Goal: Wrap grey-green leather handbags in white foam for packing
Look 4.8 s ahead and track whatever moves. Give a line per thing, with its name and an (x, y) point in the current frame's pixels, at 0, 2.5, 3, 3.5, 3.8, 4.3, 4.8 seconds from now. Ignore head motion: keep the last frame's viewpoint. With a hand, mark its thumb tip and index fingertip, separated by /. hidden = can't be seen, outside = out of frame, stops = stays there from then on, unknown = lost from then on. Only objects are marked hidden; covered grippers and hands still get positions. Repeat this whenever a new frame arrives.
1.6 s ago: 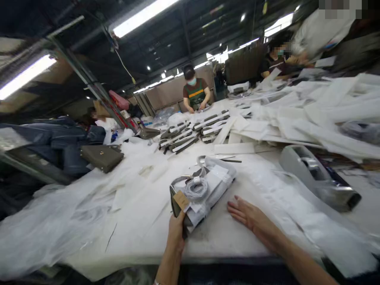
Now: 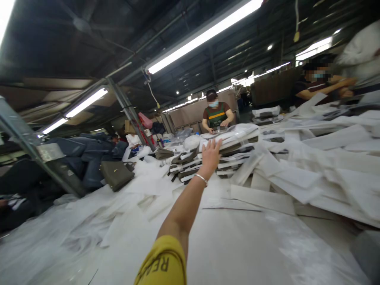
foam-wrapped handbag with tag: (230, 137) (224, 155) stops
grey-green leather handbag: (164, 154) (158, 150) (151, 153) outside outside outside outside
left hand: (219, 156)/(220, 141) (158, 155)/(157, 156) (137, 152)/(136, 153) (142, 253)/(158, 245) outside/(156, 269) outside outside

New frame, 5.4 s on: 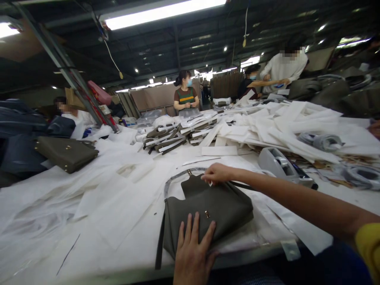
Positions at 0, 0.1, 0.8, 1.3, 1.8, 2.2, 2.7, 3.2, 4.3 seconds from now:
thin white foam sheet: hidden hidden (164, 169) (131, 189) (161, 185) (198, 202) (205, 203) (206, 206) (208, 202)
left hand: (208, 245)/(213, 222) (209, 246)/(213, 223) (213, 238)/(213, 216) unknown
right hand: (204, 179)/(210, 183) (214, 156)/(214, 155) (150, 191)/(149, 183) (125, 185)/(127, 186) (194, 183)/(185, 182) (210, 220)/(202, 214) (215, 217)/(201, 203) (215, 218)/(202, 206) (219, 218)/(206, 208)

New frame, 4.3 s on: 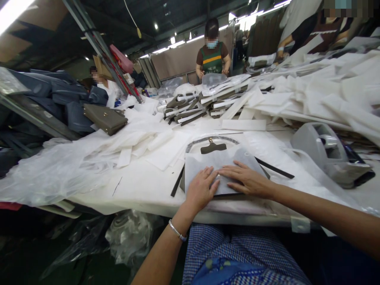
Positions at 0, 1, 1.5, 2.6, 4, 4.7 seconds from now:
thin white foam sheet: (221, 172) (221, 184) stops
left hand: (219, 182)/(218, 171) (214, 200)/(217, 179) (217, 218)/(221, 195) (210, 172)/(206, 165) unknown
right hand: (229, 186)/(217, 176) (242, 198)/(220, 178) (236, 207)/(223, 188) (225, 171)/(223, 166) unknown

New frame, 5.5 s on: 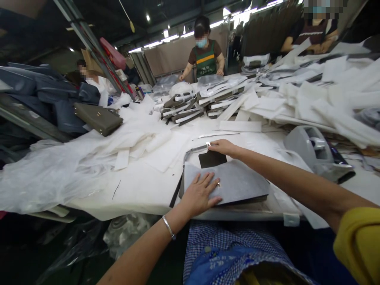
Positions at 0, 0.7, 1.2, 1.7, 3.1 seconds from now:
thick white foam strip: (240, 126) (240, 126) (240, 126) (240, 126) (232, 126)
left hand: (221, 200)/(219, 179) (218, 202)/(217, 184) (216, 203)/(227, 196) (212, 200)/(225, 193) (222, 203)/(224, 193)
right hand: (208, 148)/(208, 147) (226, 185)/(212, 181) (222, 185)/(216, 187) (230, 181)/(226, 179) (241, 127)/(242, 124)

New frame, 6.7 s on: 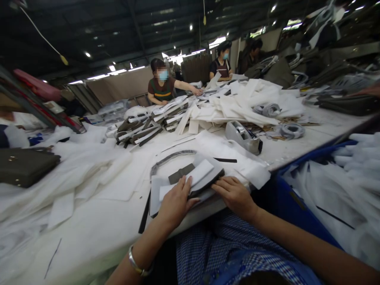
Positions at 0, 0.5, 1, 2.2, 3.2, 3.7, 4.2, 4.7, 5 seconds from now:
grey-green leather handbag: (185, 186) (186, 184) (185, 186) (184, 188) (172, 180) (172, 181) (176, 182) (180, 186) (172, 181)
thin white foam sheet: (183, 185) (183, 185) (183, 185) (183, 185) (168, 177) (168, 179) (174, 182) (177, 187) (170, 182)
thick white foam strip: (186, 180) (187, 180) (187, 182) (185, 183) (167, 174) (168, 177) (175, 177) (183, 182) (186, 191)
long thin foam band: (229, 158) (229, 158) (229, 158) (229, 158) (230, 161) (217, 169) (205, 165) (192, 159) (196, 153)
left hand: (194, 199)/(191, 178) (189, 198)/(193, 180) (196, 194)/(198, 180) (195, 195)/(201, 179) (182, 186)/(174, 170) (184, 188)/(181, 173) (187, 189)/(190, 175) (197, 192)/(200, 179) (201, 201)/(204, 187)
right hand: (218, 192)/(209, 186) (218, 186)/(206, 180) (216, 183)/(203, 180) (219, 180)/(216, 180) (227, 170)/(223, 170) (204, 176)/(201, 167) unknown

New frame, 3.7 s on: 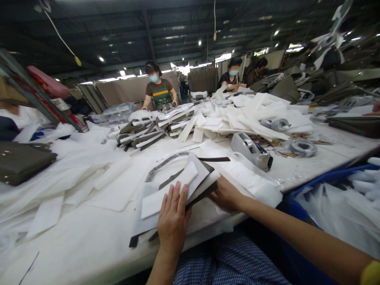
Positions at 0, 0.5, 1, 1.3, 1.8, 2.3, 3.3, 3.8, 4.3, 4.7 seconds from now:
grey-green leather handbag: (174, 194) (178, 195) (182, 201) (173, 194) stops
thin white foam sheet: (170, 193) (176, 196) (179, 202) (172, 196) stops
thick white foam strip: (170, 190) (177, 190) (185, 196) (189, 207) (187, 203) (178, 193) (176, 193) stops
long thin foam band: (223, 184) (211, 178) (197, 171) (201, 164) (201, 167) (194, 162) (195, 170) (198, 184) (201, 181) (199, 180)
left hand: (186, 203)/(185, 186) (189, 205)/(194, 188) (200, 209)/(205, 195) (205, 221)/(209, 205) (203, 217)/(207, 202) (191, 204)/(197, 189) unknown

